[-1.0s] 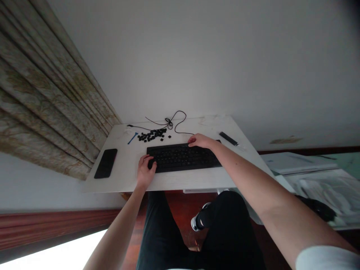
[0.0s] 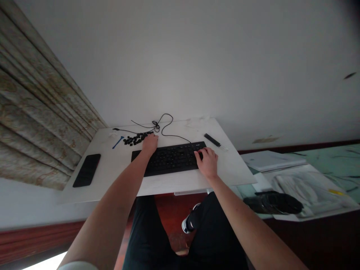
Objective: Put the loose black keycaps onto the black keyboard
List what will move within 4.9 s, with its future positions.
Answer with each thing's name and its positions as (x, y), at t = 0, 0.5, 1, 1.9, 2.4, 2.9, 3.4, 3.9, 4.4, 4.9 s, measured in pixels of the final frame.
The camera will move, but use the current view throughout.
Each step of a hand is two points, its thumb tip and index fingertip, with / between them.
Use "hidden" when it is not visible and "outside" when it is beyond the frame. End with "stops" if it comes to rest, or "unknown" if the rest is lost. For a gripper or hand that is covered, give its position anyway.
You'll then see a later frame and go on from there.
small black keycap: (159, 138) (163, 136) (163, 154) (168, 168) (172, 157) (172, 155) hidden hidden hidden hidden
left hand: (156, 141)/(159, 140) (162, 138)/(163, 136) (162, 156)/(163, 151) (165, 173)/(166, 168) (153, 171)/(153, 164) (152, 170)/(153, 164) (154, 170)/(153, 164) (153, 169)/(153, 164) (141, 151)/(142, 147) (149, 143)/(152, 143)
right hand: (196, 152)/(198, 153) (196, 152)/(198, 153) (197, 153)/(198, 153) (168, 168)/(169, 168) (171, 159)/(170, 160) (172, 160)/(171, 157) (172, 160)/(174, 157) (189, 144)/(193, 149) (183, 161)/(185, 158) (183, 160)/(186, 158)

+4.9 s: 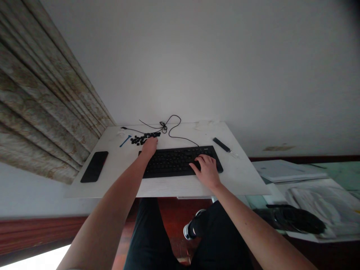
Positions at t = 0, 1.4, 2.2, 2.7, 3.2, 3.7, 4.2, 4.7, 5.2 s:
small black keycap: hidden (172, 173) (171, 156) (167, 157) (170, 155) (171, 156) (171, 156) hidden hidden
left hand: (156, 144)/(159, 144) (171, 176)/(173, 171) (159, 170)/(159, 164) (158, 170)/(158, 164) (158, 170)/(158, 164) (159, 169)/(159, 164) (159, 170)/(159, 164) (158, 170)/(159, 165) (147, 148)/(148, 143)
right hand: (191, 164)/(194, 162) (172, 174)/(174, 174) (169, 158)/(168, 159) (166, 159)/(165, 160) (169, 157)/(169, 157) (170, 158)/(169, 159) (170, 159)/(169, 157) (172, 153)/(176, 154) (199, 162)/(201, 161)

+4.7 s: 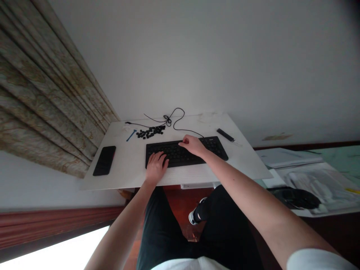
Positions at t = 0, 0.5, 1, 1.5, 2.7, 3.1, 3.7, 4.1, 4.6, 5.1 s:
small black keycap: hidden hidden hidden (164, 130) (181, 156) (184, 159) (200, 157) stops
left hand: (167, 161)/(168, 156) (155, 141)/(156, 136) (161, 134)/(163, 133) (165, 132)/(165, 130) (182, 160)/(183, 158) (179, 162)/(182, 160) (166, 162)/(168, 158) stops
right hand: (180, 144)/(183, 145) (206, 151)/(207, 150) (204, 151)/(206, 150) (204, 151)/(207, 150) (181, 159)/(176, 154) (185, 162)/(183, 158) (199, 158)/(199, 156) (199, 158)/(197, 155) stops

